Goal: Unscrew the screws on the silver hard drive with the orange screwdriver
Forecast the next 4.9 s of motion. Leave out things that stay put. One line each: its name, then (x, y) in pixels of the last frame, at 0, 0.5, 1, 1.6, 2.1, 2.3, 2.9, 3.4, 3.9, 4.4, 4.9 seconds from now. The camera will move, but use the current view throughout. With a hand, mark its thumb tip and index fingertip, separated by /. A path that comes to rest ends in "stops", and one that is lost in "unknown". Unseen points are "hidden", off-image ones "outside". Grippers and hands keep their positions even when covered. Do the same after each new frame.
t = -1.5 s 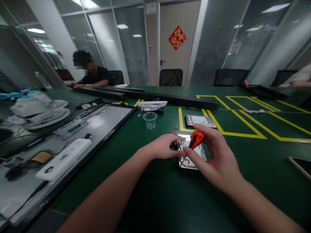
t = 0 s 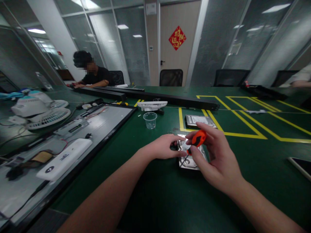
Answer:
right hand: (192, 149)/(196, 124) (187, 149)/(193, 128) (188, 146)/(192, 128) (189, 149)/(192, 129) (190, 146)/(192, 128) (192, 146)/(193, 128) (189, 146)/(191, 127) (192, 147)/(193, 126) (188, 146)/(190, 128) stops

